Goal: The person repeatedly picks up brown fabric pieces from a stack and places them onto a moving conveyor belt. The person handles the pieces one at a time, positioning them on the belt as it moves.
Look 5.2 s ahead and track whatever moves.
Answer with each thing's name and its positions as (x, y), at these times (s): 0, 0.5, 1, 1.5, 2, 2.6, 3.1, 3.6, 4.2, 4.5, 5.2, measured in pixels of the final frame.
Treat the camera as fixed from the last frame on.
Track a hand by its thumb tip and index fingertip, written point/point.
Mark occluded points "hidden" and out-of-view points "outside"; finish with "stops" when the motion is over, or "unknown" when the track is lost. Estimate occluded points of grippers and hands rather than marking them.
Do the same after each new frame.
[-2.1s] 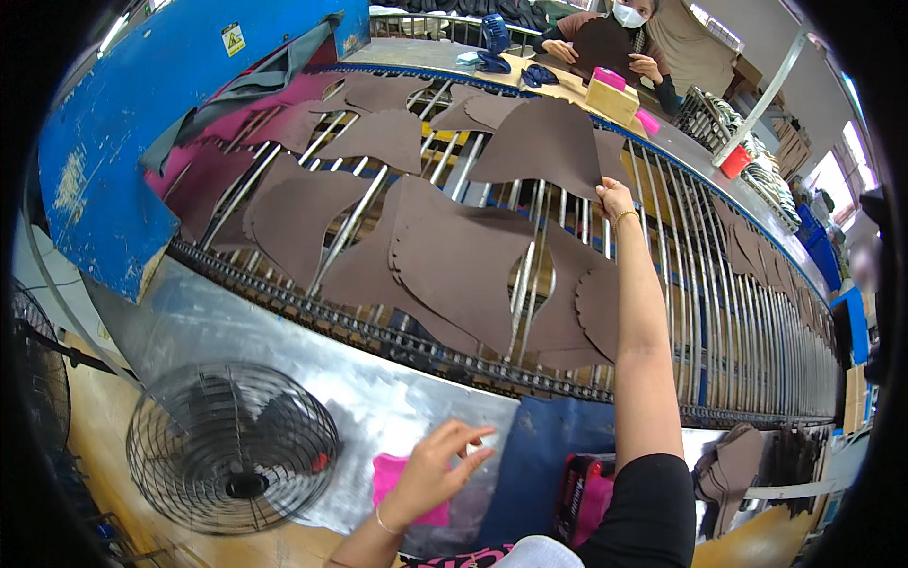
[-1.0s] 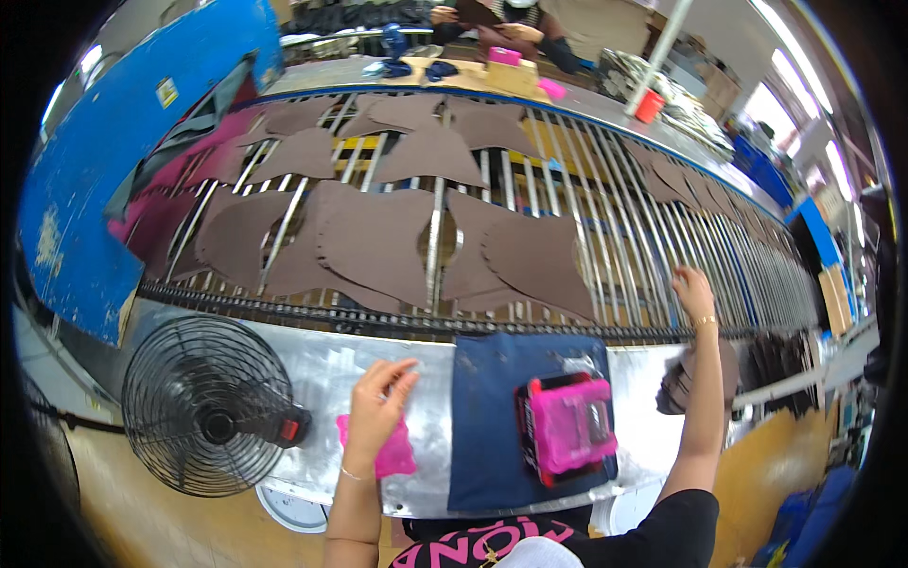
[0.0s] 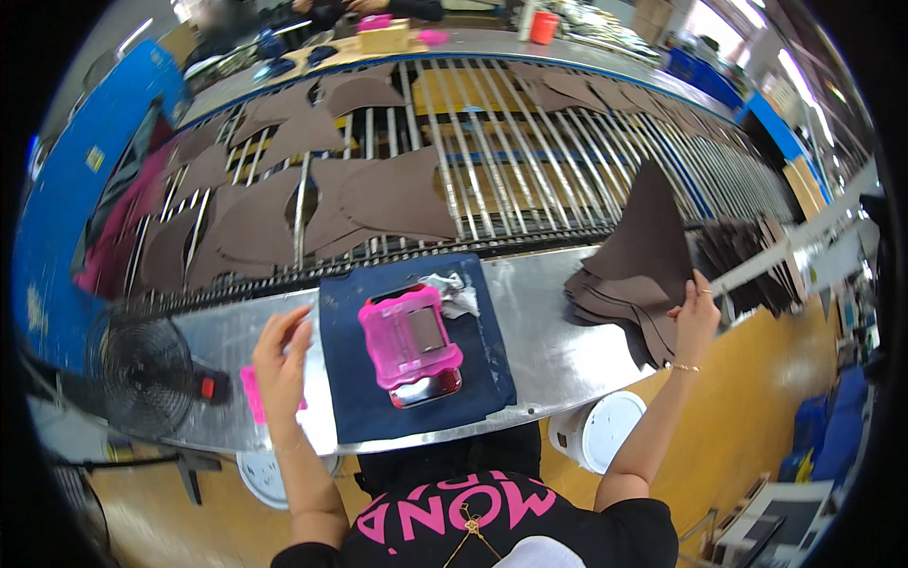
brown fabric piece: (645, 239) (343, 206) (348, 237) (545, 302) (587, 177) (364, 164) (340, 178) (333, 185) (321, 193) stops
brown fabric piece: hidden (638, 274) (638, 274) (638, 274) (638, 274) (638, 274) (638, 274) (638, 274) (637, 268) (643, 274) (633, 207)
left hand: (310, 327)/(307, 310) (256, 305)/(264, 292) (234, 345)/(235, 338) (413, 322)/(413, 315) (507, 105)/(510, 106) (283, 109)/(258, 68) (258, 334)/(230, 315) (268, 341)/(238, 321) (326, 303)/(316, 285) (326, 328)/(317, 307) (355, 313)/(337, 278)
right hand: (689, 281)/(691, 272) (479, 281)/(477, 262) (441, 314)/(441, 304) (584, 325)/(588, 321) (679, 230)/(704, 201) (416, 169)/(416, 171) (390, 185)/(391, 185) (392, 191)/(401, 200) (656, 293)/(672, 290) (660, 312)/(677, 319) (682, 282)/(680, 269)

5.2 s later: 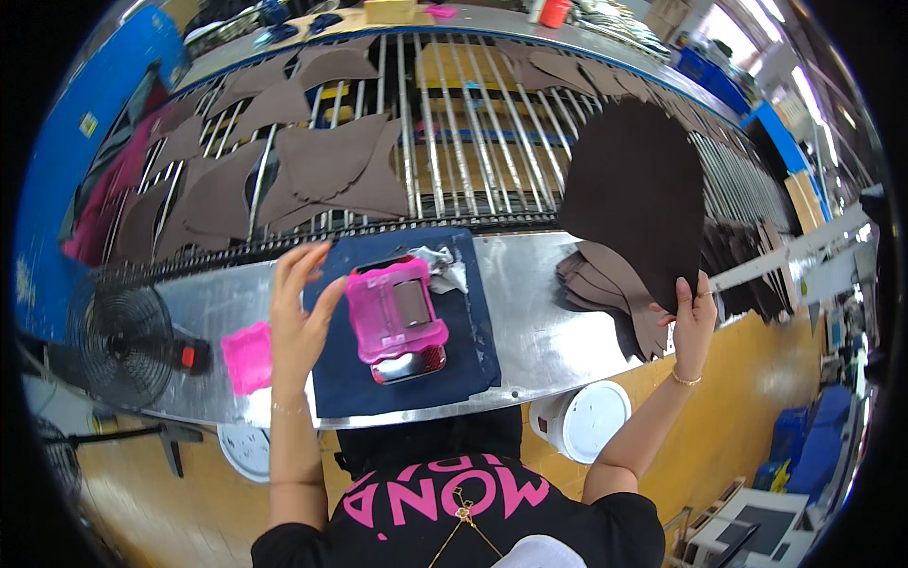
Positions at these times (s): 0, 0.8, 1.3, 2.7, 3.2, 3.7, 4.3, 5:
brown fabric piece: (636, 196) (348, 218) (553, 276) (480, 163) (480, 163) (470, 168) (459, 171) (423, 167)
brown fabric piece: (613, 277) (613, 277) (613, 277) (639, 263) (637, 261) (636, 263) (640, 259) (563, 127)
left hand: (342, 281)/(325, 244) (224, 317)/(228, 313) (404, 296)/(401, 287) (294, 305)/(286, 280) (386, 200)/(388, 195) (406, 206)/(401, 191) (393, 209)/(392, 188) (414, 203)/(408, 164)
right hand: (679, 277)/(678, 264) (442, 288)/(438, 275) (593, 308)/(594, 306) (658, 307)/(670, 308) (650, 322)/(667, 327) (649, 328)/(668, 338) (640, 323)/(662, 330) (637, 242)/(637, 225)

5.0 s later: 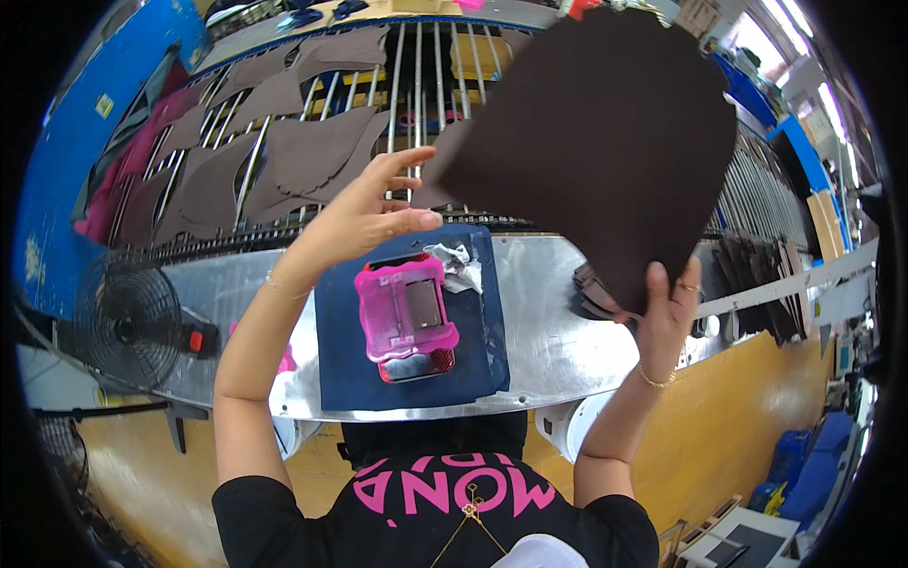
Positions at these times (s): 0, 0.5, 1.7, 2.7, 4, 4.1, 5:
brown fabric piece: (603, 149) (294, 187) (545, 285) (448, 129) (422, 155) stops
brown fabric piece: hidden (622, 301) (622, 301) (622, 301) (646, 272) (646, 274) (436, 141)
left hand: (431, 203)/(428, 160) (214, 324)/(228, 305) (392, 304)/(389, 298) (305, 114)/(286, 61) (309, 285)/(285, 241) (313, 288)/(286, 241) (322, 248)/(315, 211)
right hand: (660, 260)/(661, 242) (440, 253)/(447, 202) (584, 315)/(586, 312) (509, 163)/(509, 159) (663, 321)/(682, 324) (664, 321)/(682, 325) (594, 235)/(592, 226)

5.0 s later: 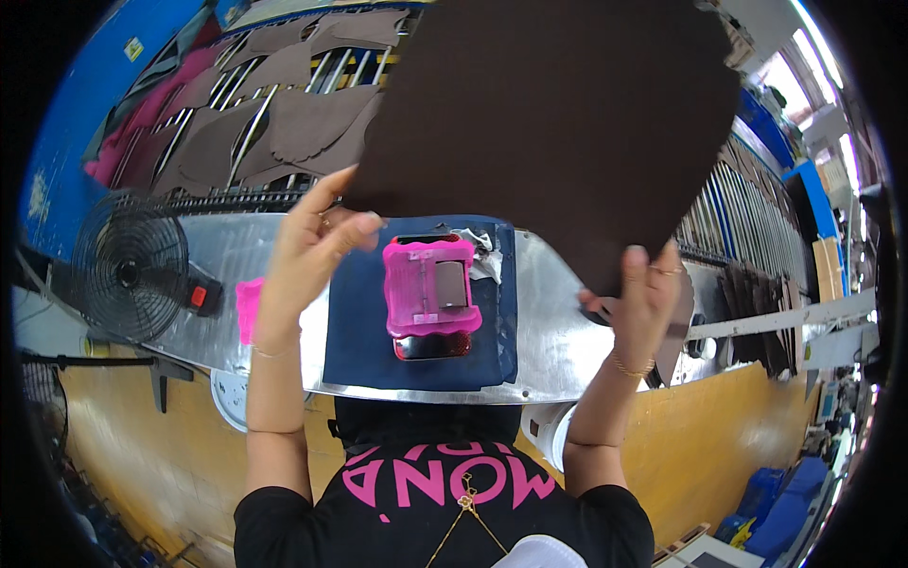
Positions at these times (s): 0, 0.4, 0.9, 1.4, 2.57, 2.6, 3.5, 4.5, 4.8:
brown fabric piece: (560, 121) (375, 137) (506, 259) (667, 283) (463, 144) (463, 141) (429, 129) stops
brown fabric piece: hidden (646, 317) (646, 317) hidden (661, 297) (663, 296) (692, 270) (367, 251) (517, 293)
left hand: (369, 209)/(364, 173) (198, 247)/(205, 237) (358, 273)/(359, 267) (631, 293)/(620, 236) (421, 148)/(400, 132) (420, 149)/(398, 130) (414, 187)/(411, 149) (265, 272)/(262, 261) (385, 279)/(383, 269)
right hand: (633, 242)/(630, 233) (449, 267)/(455, 251) (546, 306)/(548, 303) (714, 346)/(713, 348) (664, 362)/(686, 365) (665, 361)/(687, 363) (701, 327)/(705, 319) (501, 280)/(496, 269) (566, 316)/(569, 316)

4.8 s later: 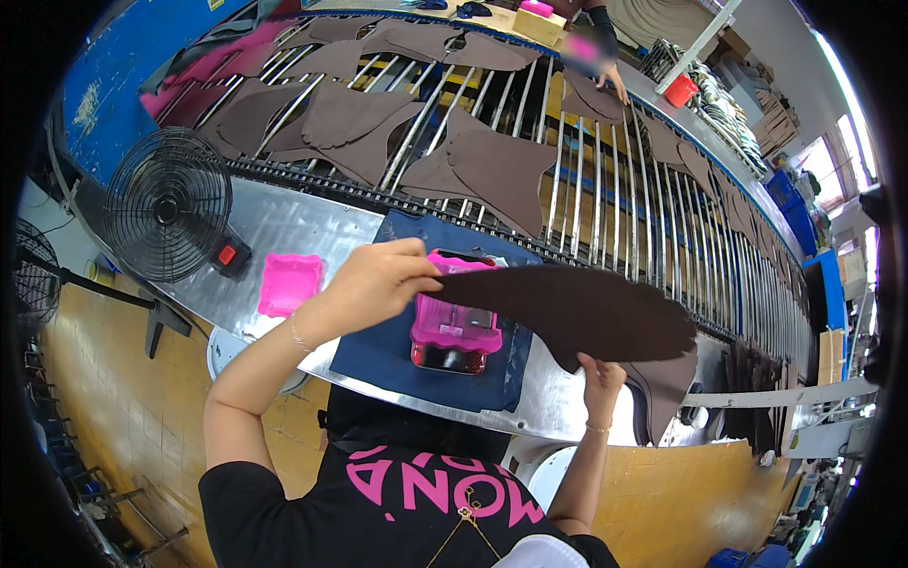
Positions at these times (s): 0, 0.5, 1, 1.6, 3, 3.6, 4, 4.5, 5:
brown fabric piece: (575, 308) (653, 233) (432, 40) (417, 61) (406, 61) stops
brown fabric piece: (664, 386) (664, 386) (664, 386) (664, 386) (668, 357) (684, 356) (689, 187) (449, 153) (548, 293)
left hand: (430, 284)/(430, 275) (503, 264)/(506, 251) (353, 221)/(356, 203) (351, 231)/(355, 215) (330, 245)/(335, 239) (359, 237)/(362, 231) (451, 238)/(445, 188) (280, 216)/(282, 214) (411, 273)/(409, 267)
right hand: (580, 356)/(582, 356) (687, 350)/(683, 345) (513, 89)/(514, 83) (468, 82)/(469, 78) (653, 417)/(664, 428) (685, 412)/(693, 406) (679, 322)/(676, 310) (495, 287)/(503, 274) (568, 344)/(569, 338)

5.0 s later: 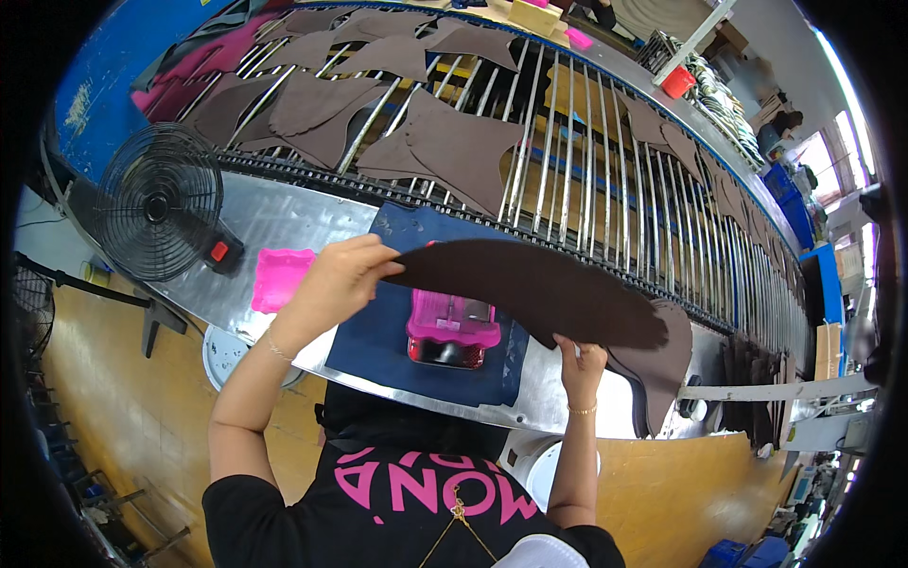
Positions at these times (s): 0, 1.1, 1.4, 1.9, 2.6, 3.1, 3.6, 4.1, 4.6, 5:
brown fabric piece: (532, 287) (526, 122) (469, 119) (449, 128) (430, 123) stops
brown fabric piece: (664, 362) (664, 362) (664, 362) (664, 362) (659, 346) (679, 321) (490, 148) (472, 251) (640, 320) (578, 184)
left hand: (392, 267)/(390, 261) (604, 50)/(614, 37) (404, 82)/(411, 42) (314, 210)/(306, 178) (386, 239)/(386, 204) (389, 256)/(389, 215) (314, 197)/(320, 184) (329, 249)/(330, 246) (514, 288)/(512, 277) (380, 214)/(374, 205)
right hand: (559, 337)/(559, 331) (556, 154)/(553, 151) (490, 148)/(491, 148) (489, 146)/(496, 160) (652, 392)/(667, 401) (697, 389)/(705, 379) (538, 284)/(558, 257) (533, 307)/(532, 298) (657, 363)/(659, 357) (621, 245)/(623, 236)

